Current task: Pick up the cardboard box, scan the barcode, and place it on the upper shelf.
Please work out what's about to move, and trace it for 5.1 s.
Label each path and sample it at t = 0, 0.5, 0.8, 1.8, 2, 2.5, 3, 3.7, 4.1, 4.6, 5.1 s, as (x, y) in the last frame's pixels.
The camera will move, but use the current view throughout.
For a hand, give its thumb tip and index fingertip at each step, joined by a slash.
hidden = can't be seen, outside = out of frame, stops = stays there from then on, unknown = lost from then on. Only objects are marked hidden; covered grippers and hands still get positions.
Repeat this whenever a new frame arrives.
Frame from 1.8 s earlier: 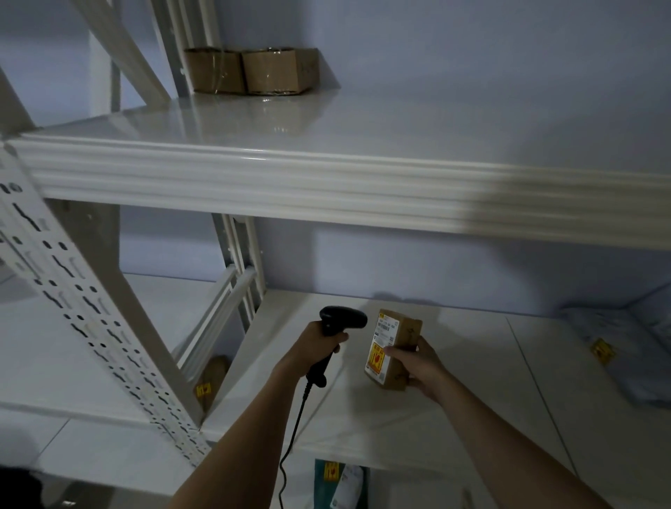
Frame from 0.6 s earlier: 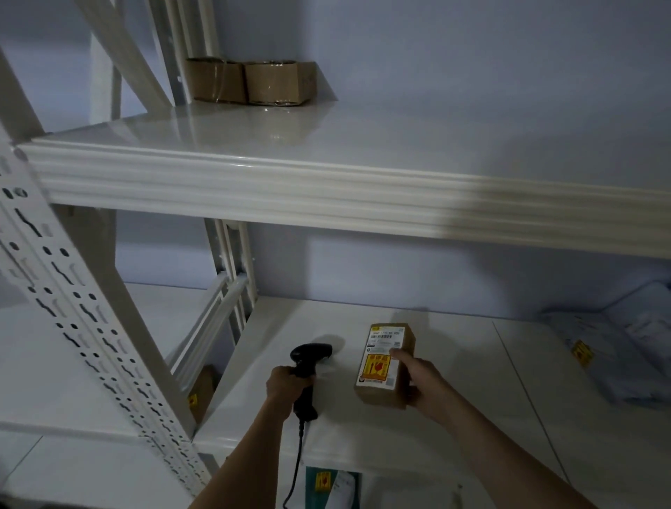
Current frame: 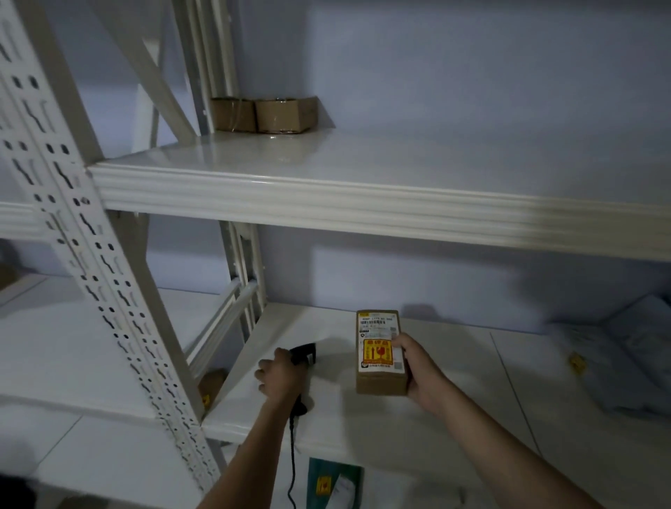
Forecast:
small cardboard box with yellow sticker: (381, 352) (412, 365) (418, 329) (369, 145) (357, 142) (347, 131) (339, 124) (332, 119) stops
left hand: (299, 364)/(288, 359) (424, 374)/(420, 352) (433, 308)/(435, 308) (369, 145)/(351, 96) (342, 151)/(337, 109) (304, 132)/(323, 116) (303, 116)/(315, 102) (287, 125)/(305, 100) (304, 118)/(312, 89) (416, 116)/(412, 88) outside
right hand: (392, 343)/(377, 340) (430, 353)/(419, 355) (443, 392)/(439, 294) (372, 171)/(379, 93) (362, 154)/(358, 102) (359, 133)/(356, 117) (350, 114)/(350, 113) (337, 132)/(334, 97) (340, 131)/(342, 81) (436, 122)/(449, 79) outside

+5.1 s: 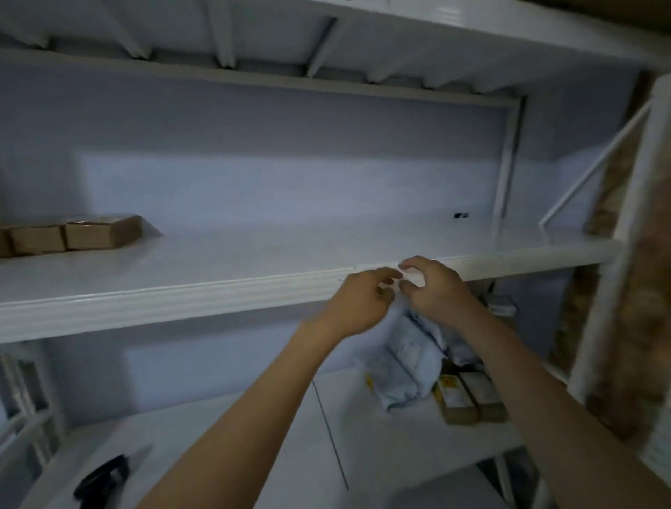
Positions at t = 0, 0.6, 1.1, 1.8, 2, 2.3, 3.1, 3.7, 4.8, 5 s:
black handheld barcode scanner: (100, 487) (100, 487) (100, 487) (100, 487) (100, 487) (100, 487) (100, 487) (116, 483) (131, 480) (152, 451)
small cardboard box with two yellow stickers: (455, 399) (455, 399) (455, 388) (453, 402) (442, 404) (407, 402) (236, 437) (196, 411) (191, 431) (204, 430)
left hand: (381, 290)/(398, 276) (423, 377)/(425, 385) (438, 381)/(438, 387) (455, 397)/(443, 402) (447, 403)/(440, 410) (411, 396)/(394, 405) (226, 444)/(214, 420) (147, 425)/(149, 429) (130, 462)/(130, 467) (149, 447)/(150, 443)
right hand: (397, 283)/(395, 271) (463, 366)/(463, 372) (465, 378)/(461, 384) (456, 388)/(460, 395) (440, 388)/(444, 397) (411, 390)/(408, 386) (227, 424)/(212, 404) (192, 386)/(200, 388) (198, 404)/(207, 415) (210, 397)/(220, 412)

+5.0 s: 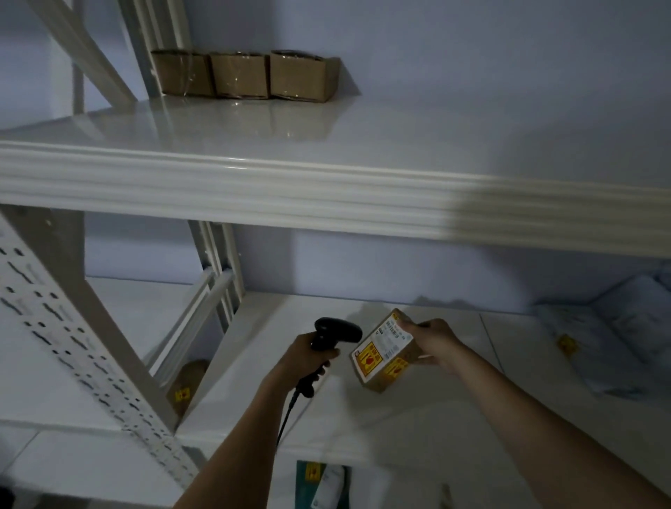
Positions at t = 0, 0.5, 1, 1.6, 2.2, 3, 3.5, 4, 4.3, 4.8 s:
black handheld barcode scanner: (325, 346) (365, 343) (366, 329) (364, 339) (362, 344) (298, 348) (304, 360) (305, 370) (308, 379) (308, 379)
small cardboard box with two yellow stickers: (386, 351) (420, 365) (423, 360) (412, 361) (408, 369) (390, 378) (376, 369) (376, 358) (389, 356) (433, 383)
left hand: (336, 352)/(334, 347) (388, 361)/(375, 361) (383, 348)/(378, 347) (378, 353)/(369, 356) (371, 359)/(366, 360) (301, 356)/(300, 360) (302, 364)/(298, 367) (310, 336)/(299, 331) (401, 373)/(387, 322) (437, 362)/(445, 325)
right hand: (397, 319)/(402, 337) (436, 336)/(449, 350) (438, 324)/(446, 341) (424, 324)/(437, 344) (420, 337)/(432, 354) (405, 342)/(410, 363) (388, 334)/(392, 347) (388, 314)/(386, 324) (396, 299)/(390, 313) (442, 446)/(419, 315)

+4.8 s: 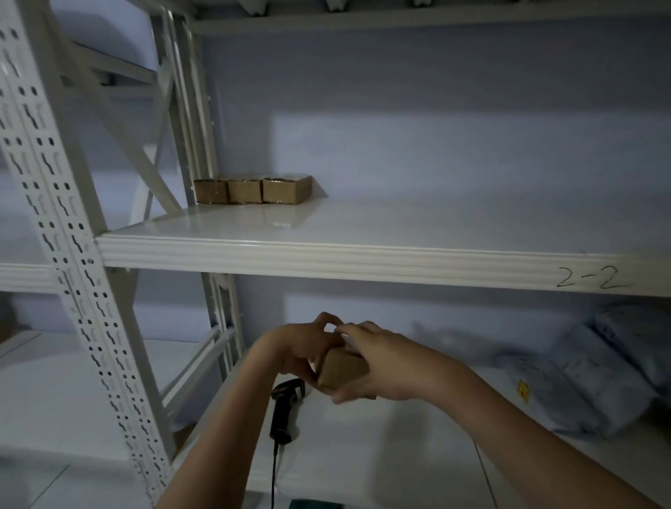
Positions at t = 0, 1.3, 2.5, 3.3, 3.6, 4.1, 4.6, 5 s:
small cardboard box with two yellow stickers: (344, 373) (349, 206) (317, 191) stops
left hand: (348, 360)/(356, 337) (332, 213)/(333, 187) (287, 193)/(301, 184) (368, 188)/(367, 166) (500, 219)/(502, 199) outside outside outside
right hand: (331, 395)/(332, 326) (348, 227)/(345, 183) (321, 195)/(325, 191) (379, 187)/(399, 174) (512, 211)/(531, 204) outside outside outside

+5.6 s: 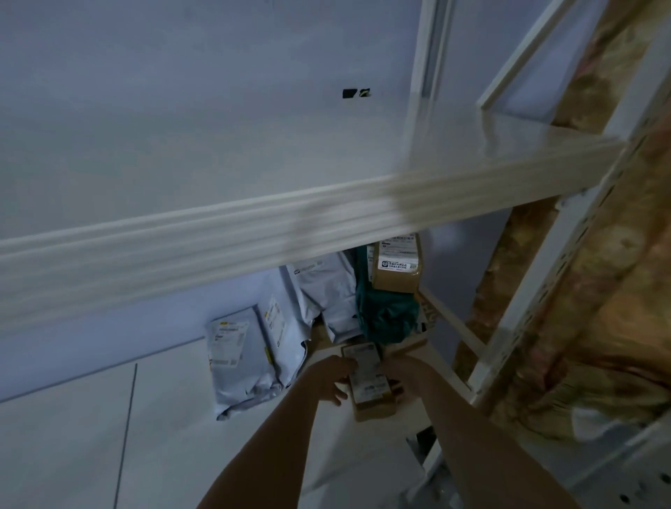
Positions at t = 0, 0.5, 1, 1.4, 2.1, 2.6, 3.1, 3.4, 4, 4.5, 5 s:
small cardboard box with white label: (368, 381) (346, 401) (217, 467) outside outside outside outside outside outside outside outside
left hand: (358, 367)/(353, 371) (315, 395)/(305, 402) (190, 480)/(199, 435) outside outside outside outside outside outside outside outside
right hand: (370, 370)/(376, 376) (349, 394)/(355, 383) (214, 452)/(203, 426) outside outside outside outside outside outside outside outside

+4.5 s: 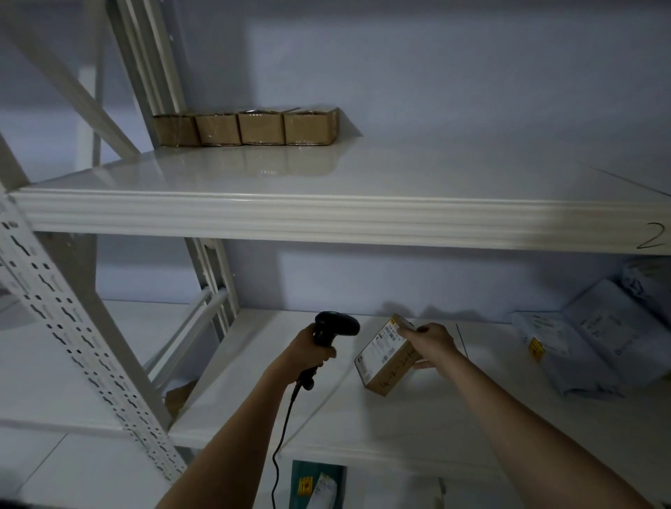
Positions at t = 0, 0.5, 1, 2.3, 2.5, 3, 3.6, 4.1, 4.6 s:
black handheld barcode scanner: (325, 338) (293, 372) (294, 375) (316, 441) (316, 441) (316, 441) hidden hidden hidden
small cardboard box with white label: (387, 355) (375, 374) (367, 359) (470, 316) (552, 233) (484, 69) (392, 128) (363, 117) (352, 113)
left hand: (331, 354)/(328, 344) (293, 388)/(288, 384) (291, 383)/(276, 378) (452, 286)/(430, 237) (513, 160)/(467, 105) (427, 93)/(435, 42) (350, 114)/(376, 114) (320, 122)/(345, 108) (318, 130)/(335, 112)
right hand: (396, 330)/(408, 340) (391, 350)/(396, 362) (386, 334)/(390, 347) (449, 318)/(446, 254) (481, 213)/(486, 127) (444, 133)/(459, 55) (421, 147)/(398, 130) (377, 132)/(377, 127) (370, 135)/(365, 126)

